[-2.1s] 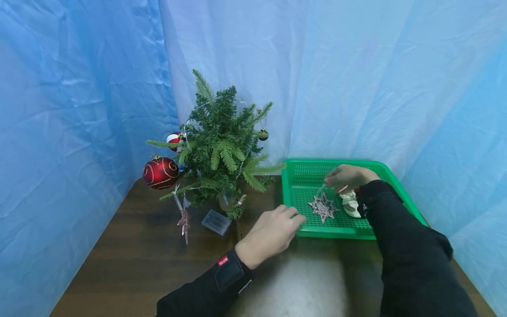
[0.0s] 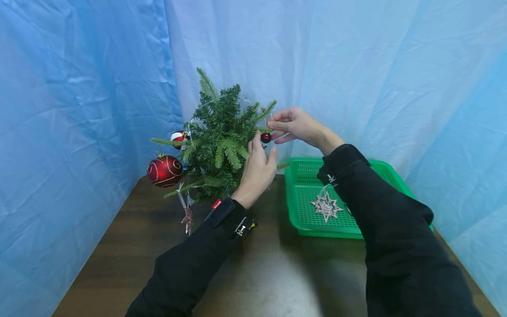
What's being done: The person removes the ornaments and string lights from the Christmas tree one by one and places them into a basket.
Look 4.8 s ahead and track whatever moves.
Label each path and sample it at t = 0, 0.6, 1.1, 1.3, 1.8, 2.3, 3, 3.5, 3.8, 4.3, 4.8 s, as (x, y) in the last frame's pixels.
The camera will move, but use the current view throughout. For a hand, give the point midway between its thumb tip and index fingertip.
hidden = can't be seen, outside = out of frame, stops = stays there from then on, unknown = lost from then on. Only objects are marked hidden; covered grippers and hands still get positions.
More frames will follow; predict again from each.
small dark red bauble: (266, 137) (270, 138) (271, 135) (270, 133) (271, 128) (272, 128) (271, 123) (273, 122) (273, 122) (276, 127) (289, 140)
left hand: (264, 137) (267, 135) (268, 134) (269, 132) (269, 128) (270, 127) (269, 121) (271, 121) (272, 122) (275, 126) (288, 140)
right hand: (265, 126) (269, 127) (269, 122) (270, 119) (273, 111) (271, 107) (273, 99) (273, 98) (275, 99) (285, 109) (298, 133)

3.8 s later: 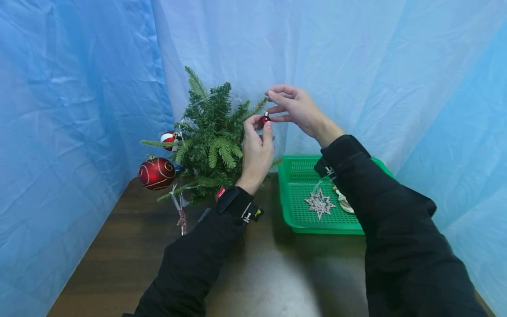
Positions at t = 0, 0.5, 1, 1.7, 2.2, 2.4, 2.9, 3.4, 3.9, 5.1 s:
small dark red bauble: (265, 120) (268, 124) (281, 137) (286, 165) (288, 175) (289, 178) (296, 174) (294, 180) (290, 184) (288, 185)
left hand: (264, 119) (267, 124) (281, 137) (285, 164) (287, 175) (287, 176) (293, 190) (304, 226) stops
right hand: (266, 96) (277, 107) (289, 130) (290, 163) (292, 175) (292, 177) (298, 172) (295, 177) (290, 181) (289, 182)

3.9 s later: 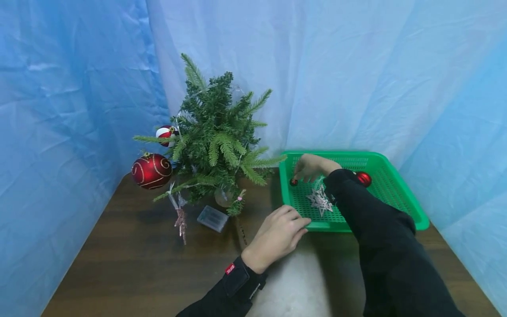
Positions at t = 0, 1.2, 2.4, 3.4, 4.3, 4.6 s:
left hand: (306, 225) (307, 225) (306, 225) (254, 206) (229, 210) (229, 214)
right hand: (292, 177) (290, 178) (297, 177) (294, 187) (252, 201) (246, 201)

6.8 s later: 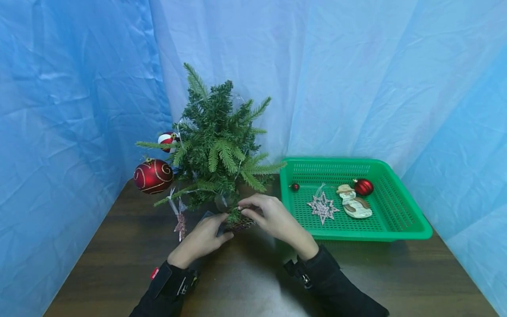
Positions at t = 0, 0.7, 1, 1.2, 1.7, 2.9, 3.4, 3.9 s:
left hand: (230, 224) (228, 228) (228, 225) (227, 224) (225, 224) (221, 228) stops
right hand: (239, 208) (239, 206) (239, 206) (239, 206) (239, 205) (239, 214) (240, 212) (252, 202)

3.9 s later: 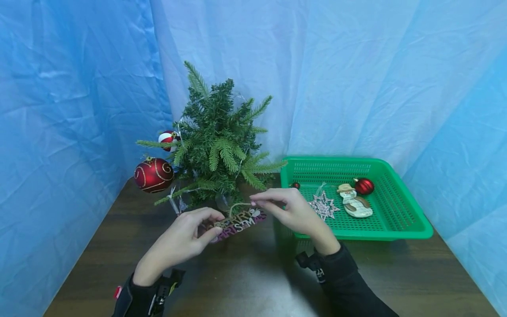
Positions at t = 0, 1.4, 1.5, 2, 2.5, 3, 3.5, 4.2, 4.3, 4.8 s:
Merry Christmas sign ornament: (238, 224) (241, 222) (244, 222) (283, 213) (319, 178) (314, 182) (316, 193) (308, 195) stops
left hand: (222, 225) (231, 222) (234, 223) (269, 211) (296, 214) (315, 232) (307, 233) (303, 233) stops
right hand: (253, 202) (258, 204) (261, 203) (293, 187) (329, 161) (322, 167) (322, 178) (314, 184) stops

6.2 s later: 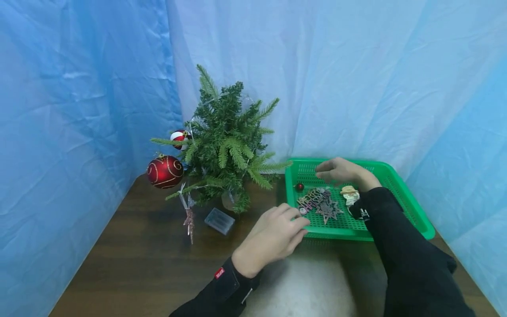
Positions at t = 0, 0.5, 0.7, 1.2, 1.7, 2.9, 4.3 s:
left hand: (305, 228) (247, 217) (203, 201) (139, 173) (153, 145) (158, 149) (149, 133)
right hand: (313, 174) (297, 177) (291, 182) (239, 210) (171, 228) (169, 191) (166, 191)

